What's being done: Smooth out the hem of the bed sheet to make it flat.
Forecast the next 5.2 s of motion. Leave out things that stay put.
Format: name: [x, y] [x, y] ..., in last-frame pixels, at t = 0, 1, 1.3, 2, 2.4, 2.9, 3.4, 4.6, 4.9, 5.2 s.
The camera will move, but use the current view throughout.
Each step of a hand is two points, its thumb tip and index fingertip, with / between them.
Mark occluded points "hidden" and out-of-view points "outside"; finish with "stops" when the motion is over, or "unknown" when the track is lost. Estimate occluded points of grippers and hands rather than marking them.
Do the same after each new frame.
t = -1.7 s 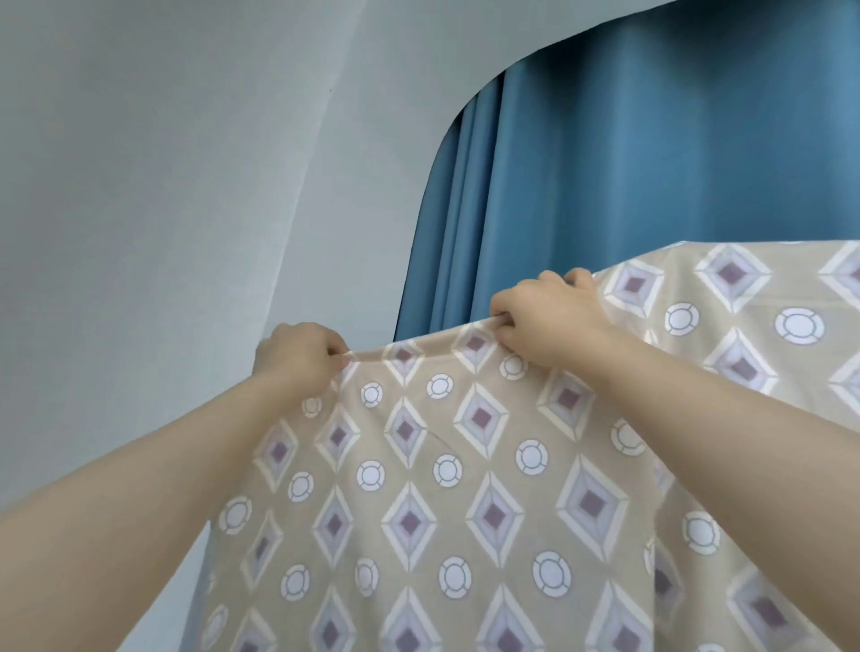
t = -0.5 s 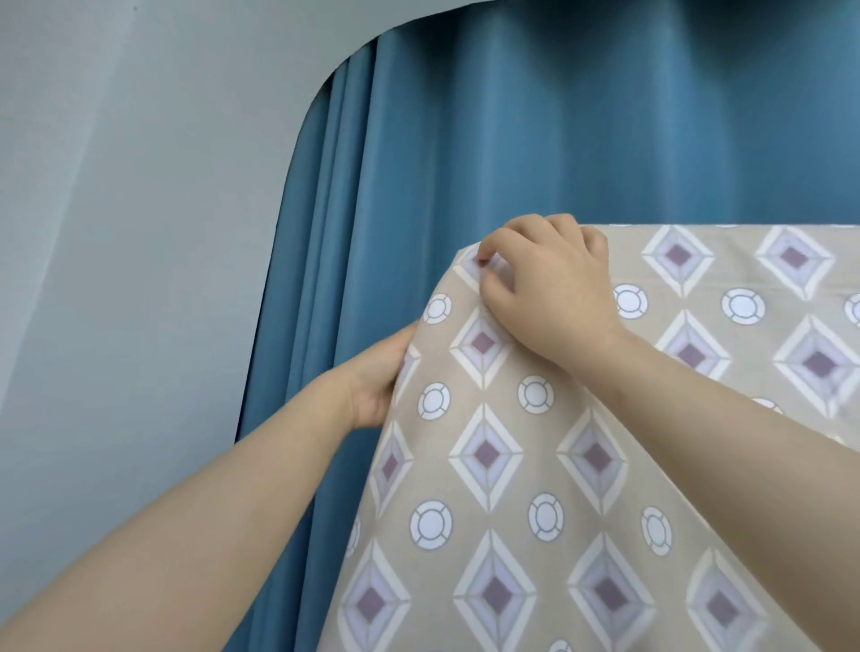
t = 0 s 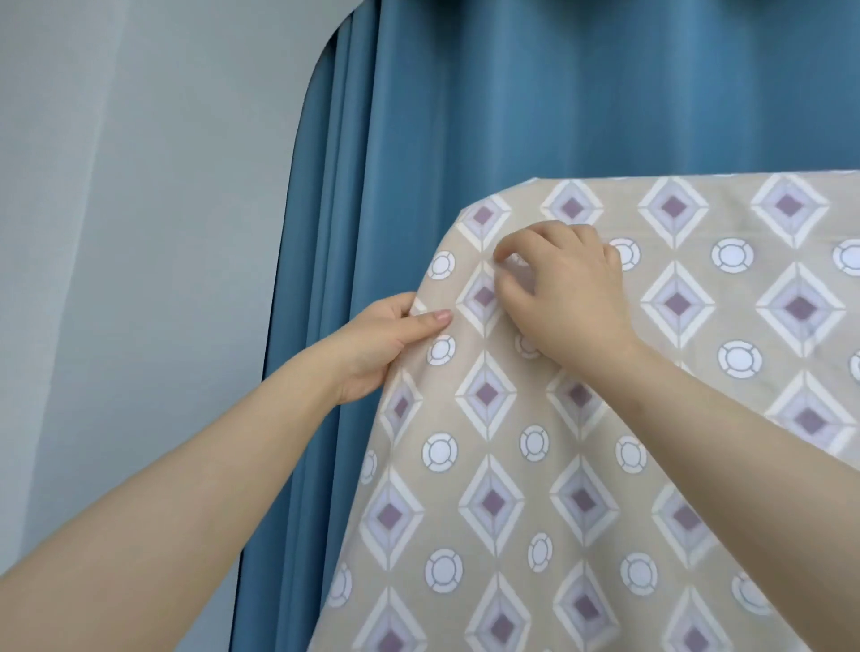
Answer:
beige patterned bed sheet: [591, 430] [585, 615] [570, 632] outside outside outside outside outside outside outside
left hand: [450, 316]/[460, 316] outside outside outside outside outside outside outside outside unknown
right hand: [504, 263]/[496, 249] outside outside outside outside outside outside outside outside outside

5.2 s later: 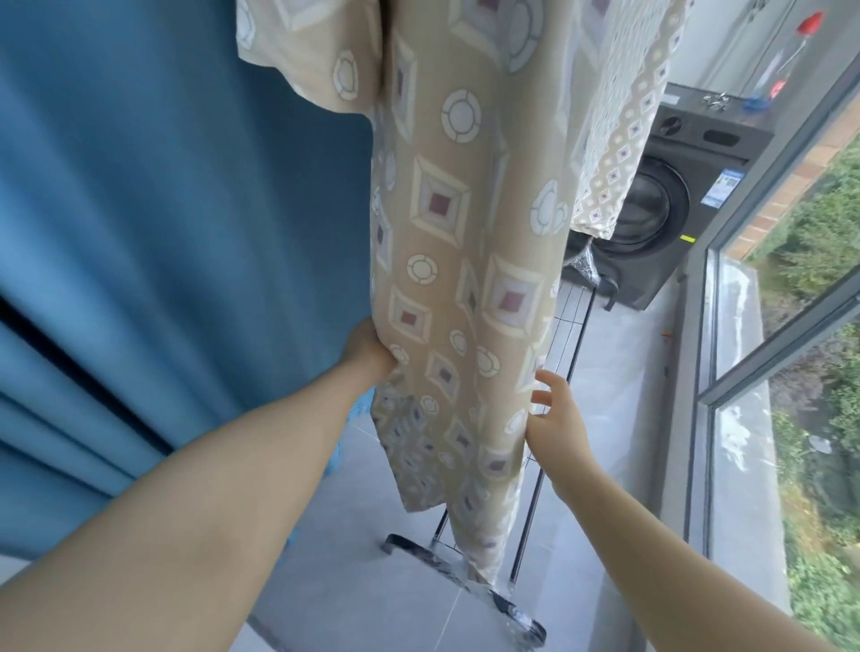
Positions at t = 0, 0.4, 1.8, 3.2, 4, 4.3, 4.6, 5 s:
beige patterned bed sheet: [477, 229] [465, 235] [482, 139] [507, 163] [493, 158] [499, 155] [506, 148] [494, 149]
right hand: [511, 404]/[525, 369] [518, 413]/[529, 373] [513, 392]/[512, 375] [527, 438]/[493, 393] [535, 444]/[523, 418] [534, 442]/[523, 410] [500, 380]/[514, 341] [443, 416]/[456, 431]

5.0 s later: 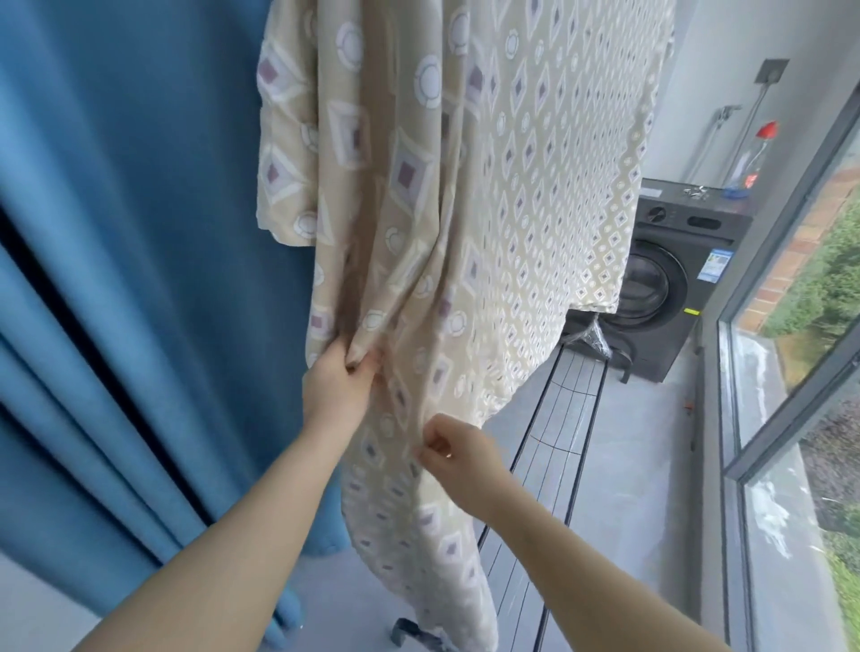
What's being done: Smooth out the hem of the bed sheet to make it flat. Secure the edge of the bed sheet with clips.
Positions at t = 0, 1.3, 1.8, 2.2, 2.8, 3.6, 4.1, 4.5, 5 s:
beige patterned bed sheet: [470, 242] [483, 113] [475, 91] [458, 199] stops
left hand: [374, 347]/[371, 355] outside outside outside [670, 244]/[685, 240] [723, 240]/[731, 238] [711, 218]/[718, 215] [695, 195]/[701, 194] [699, 191]/[707, 187]
right hand: [422, 451]/[428, 459] outside outside outside [718, 260]/[718, 249] [746, 257]/[743, 254] [730, 233]/[729, 228] [717, 211]/[716, 207] [724, 201]/[721, 200]

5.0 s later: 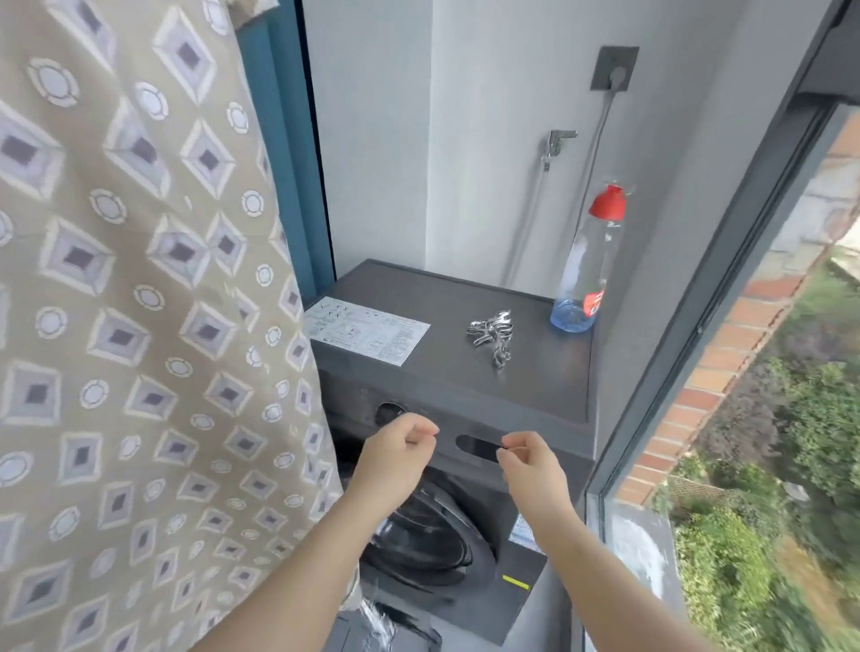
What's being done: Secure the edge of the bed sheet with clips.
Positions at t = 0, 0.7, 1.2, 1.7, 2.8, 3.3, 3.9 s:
metal clothes clip: [500, 352] [498, 348] [505, 353] [509, 348] [500, 349] [522, 354] [501, 364]
metal clothes clip: [492, 324] [492, 324] [492, 324] [493, 322] [477, 346] [472, 346] [452, 344]
metal clothes clip: [489, 335] [489, 335] [489, 335] [496, 333] [470, 365] [461, 359] [450, 352]
left hand: [428, 437]/[444, 432] [449, 359]/[453, 352] [490, 358]/[481, 319] [488, 339]/[487, 317] [477, 370]/[482, 341] [470, 367]/[461, 360] [456, 352]/[440, 342]
right hand: [507, 450]/[500, 439] [488, 352]/[502, 341] [507, 362]/[516, 375] [509, 358]/[517, 366] [502, 360]/[513, 365] [511, 370]/[530, 367] [503, 375]/[517, 368]

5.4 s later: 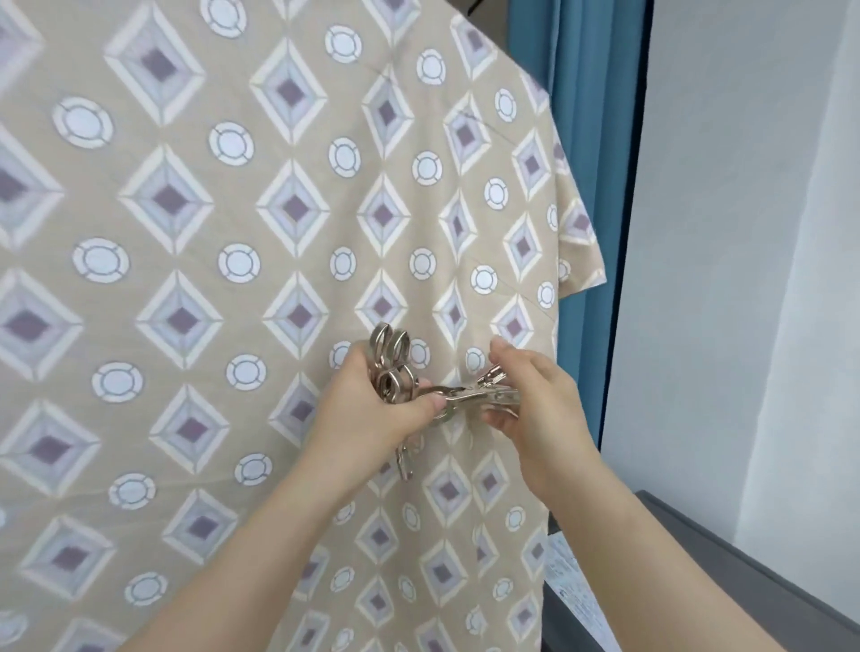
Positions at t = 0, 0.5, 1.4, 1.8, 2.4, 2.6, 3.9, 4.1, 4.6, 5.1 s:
metal clothes clip: [477, 394] [482, 189] [535, 9] [517, 64] [542, 6] [542, 6] hidden hidden hidden hidden
metal clothes clip: [390, 352] [407, 142] outside outside [388, 12] [309, 65] hidden hidden hidden hidden
metal clothes clip: [398, 401] [412, 194] [431, 45] [448, 56] [404, 120] [351, 161] hidden hidden hidden hidden
left hand: [452, 400]/[411, 363] [441, 184]/[417, 160] [469, 18]/[440, 3] [482, 13]/[456, 0] [408, 61]/[389, 76] [358, 81]/[330, 111] unknown
right hand: [487, 341]/[487, 363] [536, 147]/[516, 166] outside [522, 1]/[542, 5] outside [385, 114]/[395, 142] unknown

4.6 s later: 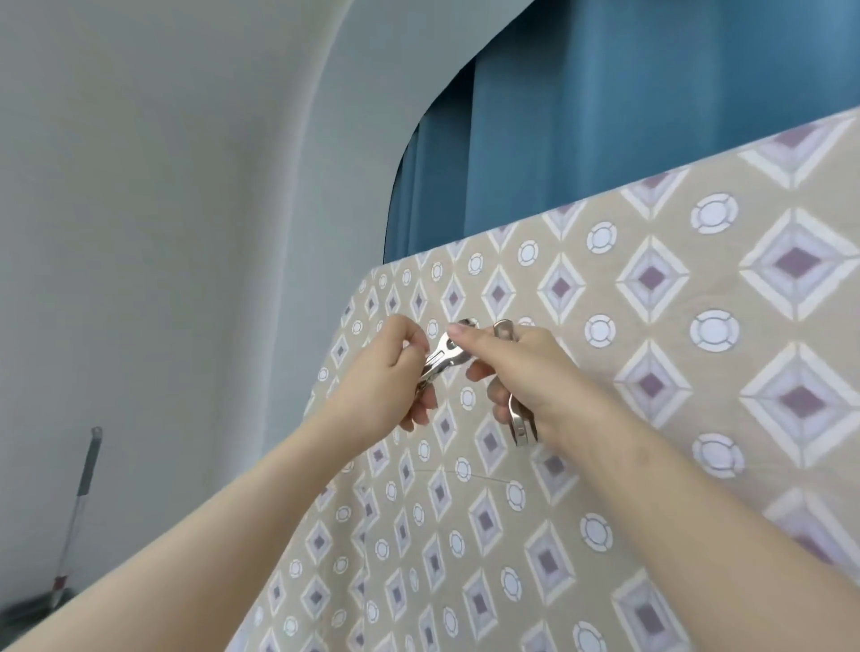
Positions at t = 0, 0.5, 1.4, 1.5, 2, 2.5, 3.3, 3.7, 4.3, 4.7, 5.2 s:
beige patterned bed sheet: [591, 417] [591, 417] [591, 417] [591, 417] [591, 417] [591, 417] [591, 417] [591, 417] [398, 360] stops
metal clothes clip: [445, 352] [347, 296] [367, 251] [366, 252] [369, 255] stops
metal clothes clip: [516, 397] [383, 335] [412, 243] [419, 244] [420, 247] [397, 255] [339, 255] [325, 274] [326, 310] [312, 326] [325, 329]
left hand: [410, 346]/[426, 354] [324, 290]/[337, 298] [361, 220]/[363, 227] [364, 222]/[365, 226] [377, 222]/[375, 225] [359, 220]/[374, 214] [336, 267]/[337, 259] [314, 275]/[321, 277] [312, 310]/[321, 307] [296, 326]/[316, 327] [311, 322]/[316, 326]
right hand: [444, 323]/[454, 350] [360, 280]/[356, 296] [401, 228]/[395, 235] [400, 234]/[403, 240] [406, 239]/[406, 250] [385, 238]/[385, 245] [352, 258]/[347, 262] [339, 268]/[346, 249] [345, 307]/[347, 309] [353, 309]/[358, 309] [352, 308]/[356, 308]

